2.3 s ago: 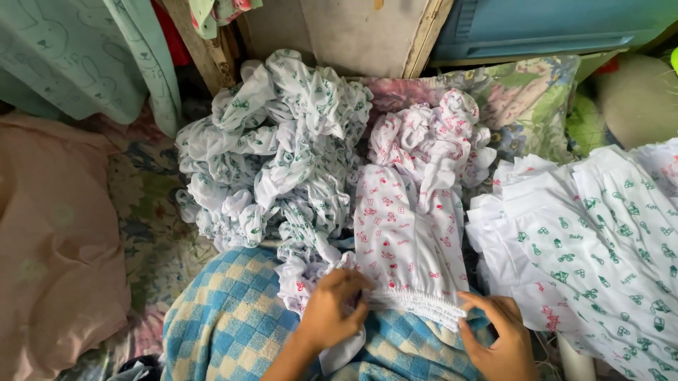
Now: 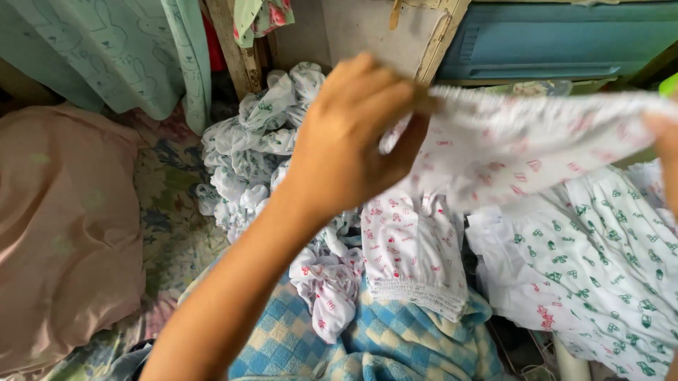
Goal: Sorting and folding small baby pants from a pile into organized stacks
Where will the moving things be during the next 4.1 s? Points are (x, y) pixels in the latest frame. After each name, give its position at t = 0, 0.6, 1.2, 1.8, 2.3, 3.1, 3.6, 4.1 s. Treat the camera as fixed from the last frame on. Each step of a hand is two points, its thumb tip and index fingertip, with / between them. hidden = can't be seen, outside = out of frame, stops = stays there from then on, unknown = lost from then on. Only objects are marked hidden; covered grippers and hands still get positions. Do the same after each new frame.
white baby pants with pink print: (509, 143) (411, 226) (411, 226) (411, 226) (411, 226) (411, 226) (411, 226) hidden
white baby pants with pink print: (328, 288) (340, 285) (356, 285) (380, 281) (387, 309) (416, 325) (436, 311) (486, 171)
left hand: (417, 113)/(432, 116) (349, 285)/(352, 259) (336, 279)/(348, 279) (353, 318)/(354, 256) (307, 325)/(318, 312) (379, 340)/(382, 288) (337, 297)/(322, 272) (423, 69)/(420, 77)

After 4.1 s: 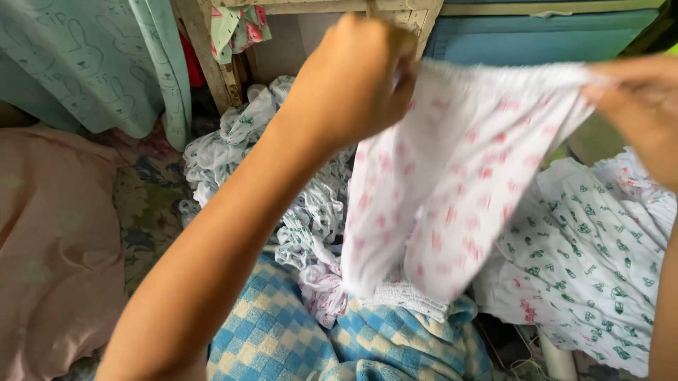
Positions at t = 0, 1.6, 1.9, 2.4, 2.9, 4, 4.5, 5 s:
stack of pink-print baby pants: (408, 298) (404, 243) (401, 220) (403, 259) (405, 303) hidden hidden hidden
white baby pants with pink print: (450, 169) (399, 219) (397, 206) (402, 248) (406, 297) hidden hidden hidden
flat stack of green-print baby pants: (588, 259) (588, 259) (588, 259) (588, 259) (588, 259) (600, 277) (595, 261) hidden
left hand: (391, 78)/(389, 85) (398, 292)/(391, 262) (374, 257)/(376, 247) unknown
right hand: (595, 90)/(593, 71) (416, 282)/(404, 259) (425, 273)/(408, 241) unknown

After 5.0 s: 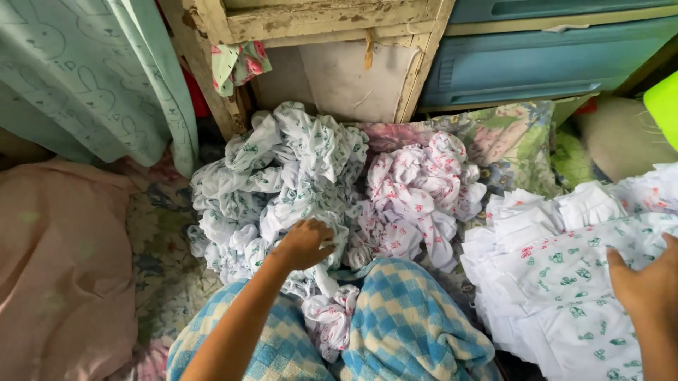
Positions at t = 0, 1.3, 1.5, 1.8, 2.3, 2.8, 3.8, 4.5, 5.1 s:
white baby shorts with green print: (312, 265) outside outside (454, 348) (419, 247) (389, 316) stops
white baby shorts with green print: hidden hidden hidden hidden hidden (302, 269) (299, 293) (319, 267) (351, 367)
left hand: (334, 246)/(330, 240) (407, 367)/(385, 364) (329, 310)/(307, 314) (358, 269)/(343, 265) (374, 271)/(387, 268) (294, 303)/(299, 286) (274, 300)/(280, 281) (291, 294)/(293, 270) (288, 342)/(296, 345)

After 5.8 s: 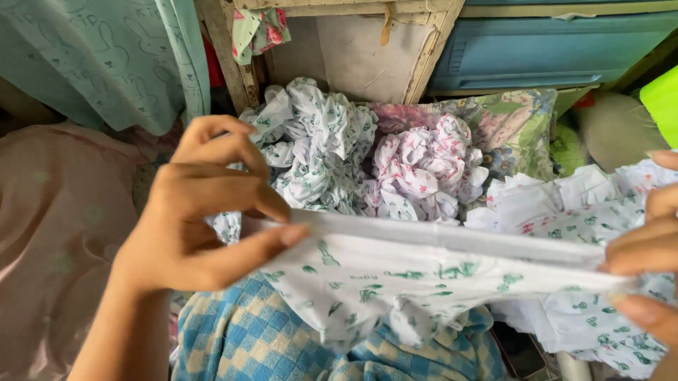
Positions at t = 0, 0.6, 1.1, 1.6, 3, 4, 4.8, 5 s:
white baby shorts with green print: (418, 275) (515, 169) (421, 236) stops
white baby shorts with green print: hidden hidden hidden (335, 214) (439, 251) (459, 305) (512, 169) (455, 195)
left hand: (304, 227)/(290, 229) (422, 144)/(445, 140) (375, 305)/(379, 301) (322, 226)/(324, 222) (381, 294)/(393, 286) (335, 315)/(325, 302) (409, 157)/(430, 156) (380, 264)/(392, 260)
right hand: (615, 280)/(612, 274) (581, 170)/(579, 164) (463, 325)/(459, 310) (452, 332)/(451, 318) (560, 356)/(520, 377) (558, 338)/(561, 328) (606, 179)/(603, 180) (499, 287)/(492, 277)

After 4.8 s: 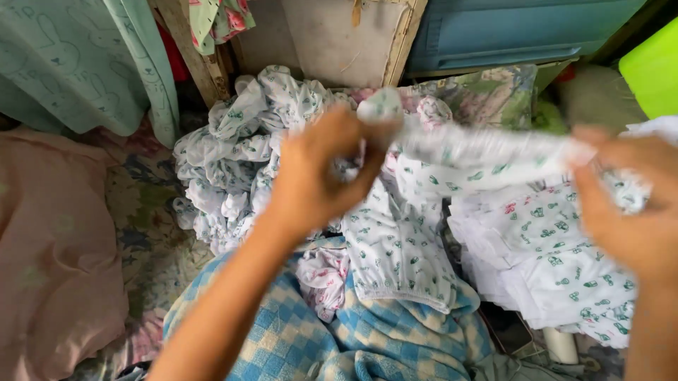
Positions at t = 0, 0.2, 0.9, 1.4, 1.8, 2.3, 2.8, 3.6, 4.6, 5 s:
white baby shorts with green print: (471, 159) (403, 193) (394, 236) (376, 228) (376, 228) (376, 228) (376, 228) hidden hidden hidden
white baby pants with pink print: (322, 278) (322, 278) (322, 278) (322, 278) (328, 308) (320, 324) (355, 332) (422, 268) (403, 241) (400, 244)
left hand: (374, 149)/(393, 147) (359, 258)/(370, 254) (352, 309)/(363, 297) (315, 268)/(316, 270) (336, 297)/(359, 270) (317, 296)/(315, 301) (329, 330)/(338, 295) (291, 230)/(282, 233) (367, 301)/(375, 293) (331, 287)/(335, 279)
right hand: (576, 160)/(573, 161) (479, 273)/(472, 264) (451, 320)/(444, 306) (451, 302)/(445, 288) (352, 292)/(361, 279) (357, 325)/(358, 305) (424, 298)/(428, 291) unknown

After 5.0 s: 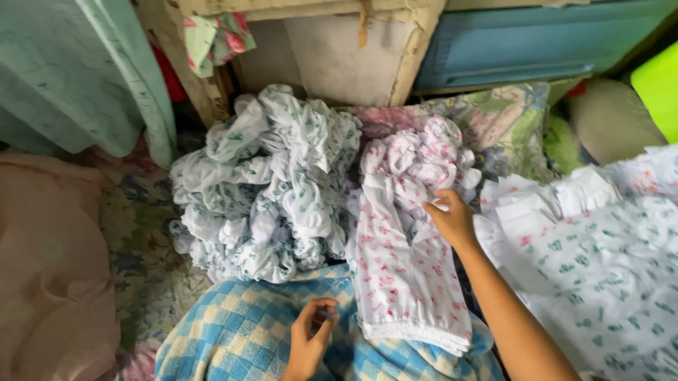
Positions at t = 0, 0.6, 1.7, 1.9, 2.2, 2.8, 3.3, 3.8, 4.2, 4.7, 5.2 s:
white baby pants with pink print: (424, 196) (422, 156) outside outside outside outside (499, 244) (384, 298) stops
white baby pants with pink print: hidden (410, 169) (337, 329) outside outside outside outside (330, 378) outside outside (370, 360)
left hand: (333, 315)/(338, 306) (342, 317)/(343, 319) (311, 376)/(308, 374) (257, 364)/(260, 349) outside/(379, 374) (305, 349)/(288, 332) (398, 192)/(421, 179) (347, 336)/(350, 318) (339, 364)/(340, 358) (279, 371)/outside (311, 289)/(328, 292)
right hand: (425, 207)/(435, 194) (466, 137)/(475, 129) (368, 369)/(383, 361) (507, 337)/(510, 345) (443, 368)/(438, 294) (631, 332)/(643, 323) (579, 221)/(582, 220) (458, 341)/(452, 325) (376, 372)/(368, 336) outside/(339, 329) (400, 364)/(397, 355)

